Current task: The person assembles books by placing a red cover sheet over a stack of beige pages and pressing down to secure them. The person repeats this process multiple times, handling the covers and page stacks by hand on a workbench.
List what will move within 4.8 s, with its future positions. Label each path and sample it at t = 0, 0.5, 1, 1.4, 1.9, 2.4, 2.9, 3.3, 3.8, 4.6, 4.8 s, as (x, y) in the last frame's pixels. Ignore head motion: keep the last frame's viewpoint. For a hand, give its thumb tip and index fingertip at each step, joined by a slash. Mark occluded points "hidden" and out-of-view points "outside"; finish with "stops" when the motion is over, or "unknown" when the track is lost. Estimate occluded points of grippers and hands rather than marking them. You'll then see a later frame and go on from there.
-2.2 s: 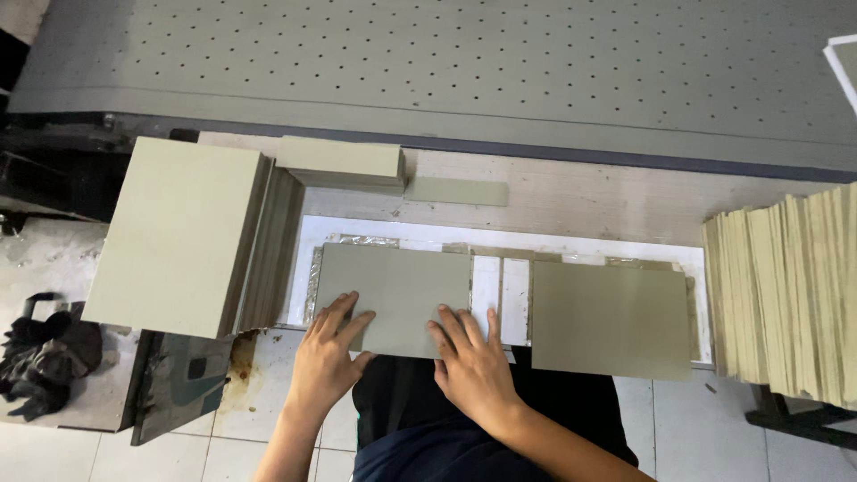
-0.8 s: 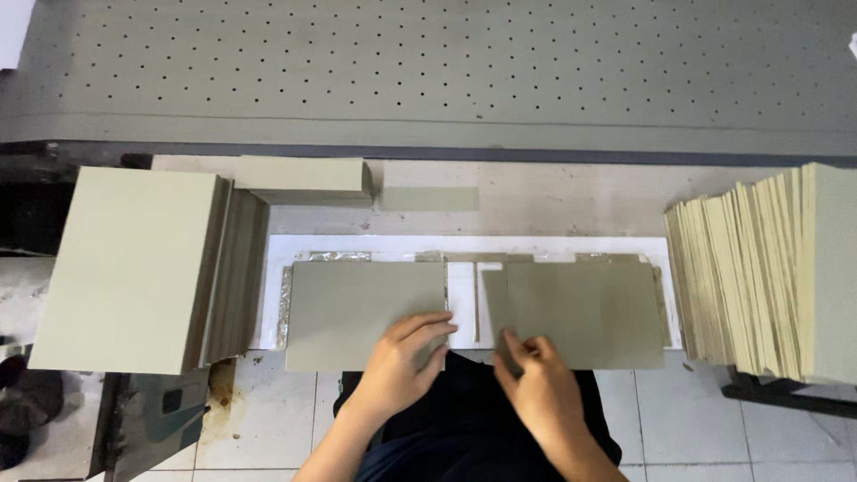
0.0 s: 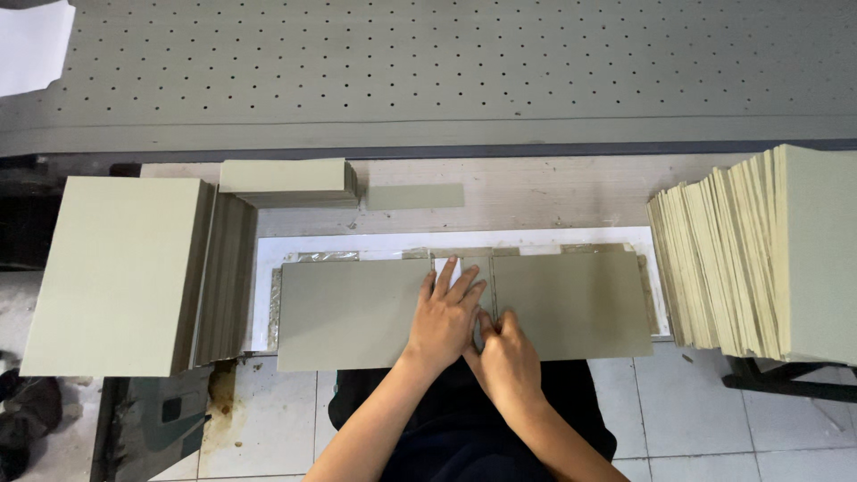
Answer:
narrow grey cardboard strip: (415, 197) (415, 197) (415, 197) (435, 189) (447, 315) stops
left hand: (475, 308)/(481, 284) (482, 312)/(482, 283) (452, 322)/(453, 290) (370, 361)/(375, 343) (428, 322)/(438, 303) (447, 307)/(453, 287) (449, 314)/(453, 284) (450, 301)/(453, 282) (421, 310)/(415, 280) (411, 311)/(406, 279) (410, 312)/(406, 279)
right hand: (464, 343)/(481, 317) (518, 325)/(515, 302) (462, 227)/(455, 199) (457, 219)/(448, 179) (439, 350)/(455, 314) (439, 346)/(455, 321) (480, 312)/(473, 284) (481, 312)/(475, 282) (494, 317)/(477, 285) (527, 320)/(515, 287) (527, 321)/(515, 288)

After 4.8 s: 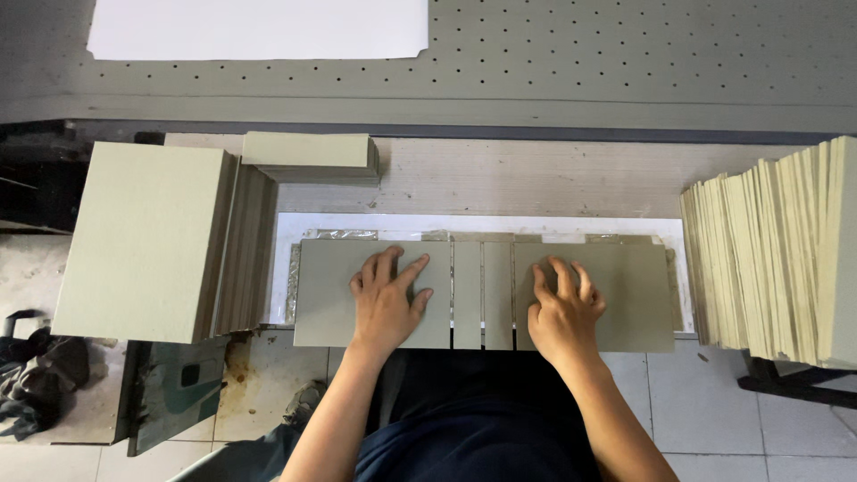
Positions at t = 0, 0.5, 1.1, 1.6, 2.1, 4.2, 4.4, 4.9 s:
red cover sheet with white back: (260, 19) (260, 19) (260, 19) (260, 19) outside (579, 249) (506, 324) (513, 289)
left hand: (427, 294)/(424, 261) (423, 291)/(423, 258) (422, 289)/(410, 251) (420, 290)/(396, 246) (430, 271)/(381, 231) (264, 233)/(228, 231) (206, 289)/(174, 292) (277, 267)/(275, 257)
right hand: (545, 310)/(535, 275) (548, 307)/(535, 276) (543, 314)/(535, 272) (538, 159)/(544, 130) (567, 61)/(566, 35) unknown

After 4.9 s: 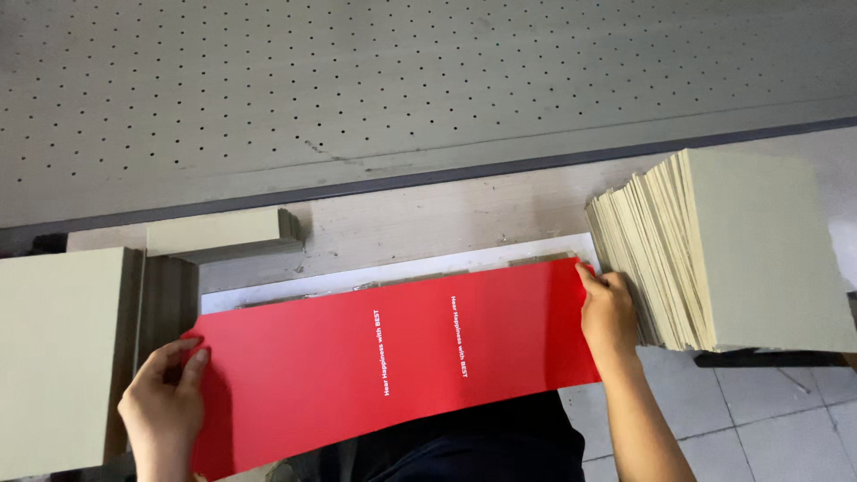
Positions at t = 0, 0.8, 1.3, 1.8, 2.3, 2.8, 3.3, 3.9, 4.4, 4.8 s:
red cover sheet with white back: (415, 348) (418, 332) (417, 332) (373, 336) (350, 336) (358, 334) (392, 330) (409, 341) stops
left hand: (200, 356)/(198, 346) (228, 343)/(226, 324) (229, 344)/(230, 325) (230, 340)/(236, 320) (230, 340)/(236, 321) (232, 341)/(238, 321) (246, 338)/(238, 319) (321, 322)/(271, 294) (416, 308)/(406, 272) (419, 313)/(413, 277)
right hand: (597, 293)/(578, 266) (596, 293)/(579, 263) (594, 292)/(579, 264) (604, 281)/(591, 266) (602, 274)/(592, 266) (595, 272)/(591, 270) (561, 275)/(567, 254) (535, 294)/(559, 258) (422, 288)/(435, 253) (428, 346)/(435, 309)

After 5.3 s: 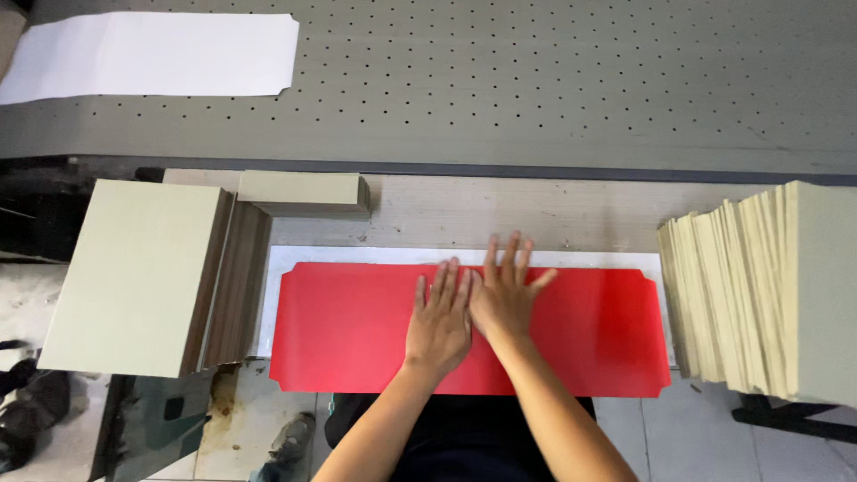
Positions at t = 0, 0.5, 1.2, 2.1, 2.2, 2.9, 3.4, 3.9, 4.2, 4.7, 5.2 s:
large grey cardboard panel: hidden hidden hidden hidden hidden hidden (336, 284) outside (626, 107) stops
large grey cardboard panel: hidden hidden hidden hidden hidden hidden (596, 286) outside (787, 71) stops
narrow grey cardboard strip: hidden hidden hidden hidden hidden hidden (486, 284) outside (696, 64) stops
narrow grey cardboard strip: hidden hidden hidden hidden hidden hidden (450, 285) outside (671, 65) stops
red cover sheet with white back: (469, 328) (469, 325) (467, 325) (465, 325) (466, 332) (469, 326) (466, 278) (516, 20) (705, 82) stops
large grey cardboard panel: hidden hidden (849, 293) (849, 293) (849, 293) (849, 293) (849, 293) (849, 293) (849, 293) outside (488, 310)
left hand: (467, 312)/(463, 275) (397, 322)/(387, 286) (344, 323)/(318, 296) (384, 335)/(364, 299) (336, 330)/(305, 297) (298, 377)/(310, 367) (261, 289)/(255, 279) outside (392, 132)/(374, 20) (473, 367)/(496, 337) (433, 316)/(446, 318)
right hand: (478, 282)/(500, 249) (540, 323)/(565, 289) (580, 319)/(614, 294) (528, 327)/(552, 292) (559, 324)/(591, 293) (594, 378)/(579, 376) (622, 286)/(637, 284) outside (763, 239)/(852, 205) outside (572, 405)/(604, 360)

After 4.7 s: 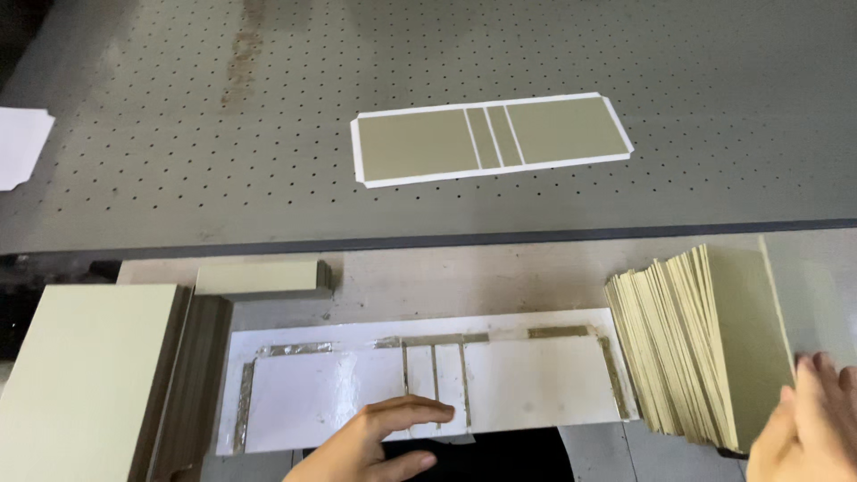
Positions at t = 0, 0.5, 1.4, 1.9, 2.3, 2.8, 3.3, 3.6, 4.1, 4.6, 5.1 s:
large grey cardboard panel: (820, 335) (451, 382) (544, 395) stops
large grey cardboard panel: (83, 382) (83, 382) (83, 382) (80, 384) outside (317, 417) (331, 410) stops
narrow grey cardboard strip: (256, 277) (256, 277) (256, 277) (256, 277) (256, 277) (256, 277) (256, 277) (256, 277) (258, 280) (346, 252) (456, 411)
left hand: (431, 455)/(454, 418) (397, 394)/(412, 392) (166, 398)/(92, 360) (162, 408)/(118, 366) outside/(1, 451) (295, 481)/(318, 448) (295, 466)/(323, 439) (293, 462)/(320, 436) (278, 472)/(254, 412) (294, 480)/(291, 440) (435, 424)/(447, 402)
right hand: (795, 369)/(787, 375) (542, 472)/(569, 420) (558, 426)/(557, 429) (547, 426)/(535, 447) outside/(601, 462) outside/(362, 433) (387, 466)/(374, 425) (388, 466)/(373, 424) (294, 316)/(277, 295) (380, 304)/(373, 284) (475, 440)/(468, 416)

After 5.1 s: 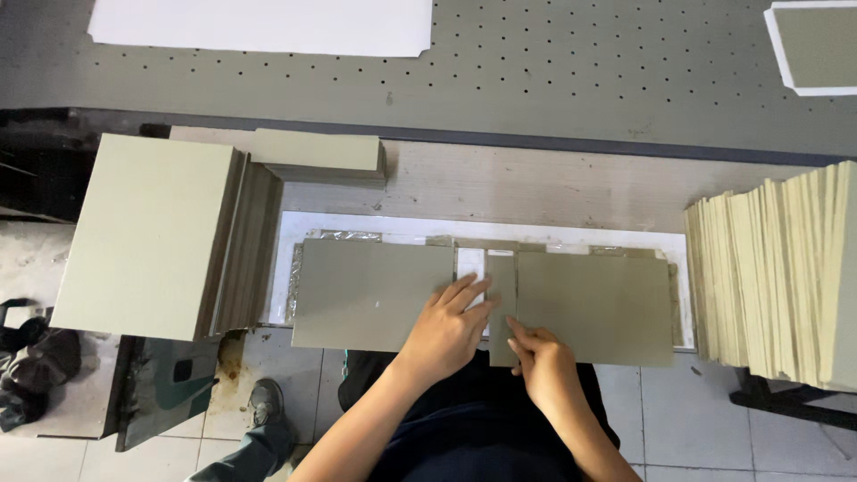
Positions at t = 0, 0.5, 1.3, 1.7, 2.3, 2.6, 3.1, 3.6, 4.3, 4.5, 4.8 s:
narrow grey cardboard strip: (315, 150) (315, 150) (313, 150) (315, 145) (473, 308) (471, 308) (469, 303) stops
left hand: (481, 319)/(496, 299) (490, 303)/(498, 280) (402, 325)/(418, 313) (376, 328)/(390, 316) (459, 311)/(471, 293) (473, 311)/(481, 285) (474, 311)/(478, 276) (475, 310)/(479, 272) (469, 301)/(474, 265) stops
right hand: (514, 342)/(508, 320) (507, 336)/(498, 313) (348, 171)/(341, 157) (359, 141)/(339, 150) (488, 342)/(483, 320) (481, 341)/(479, 318) (476, 376)/(486, 306) (486, 357)/(490, 294) (471, 353)/(471, 322) (472, 351)/(472, 322) (466, 366)/(473, 322)

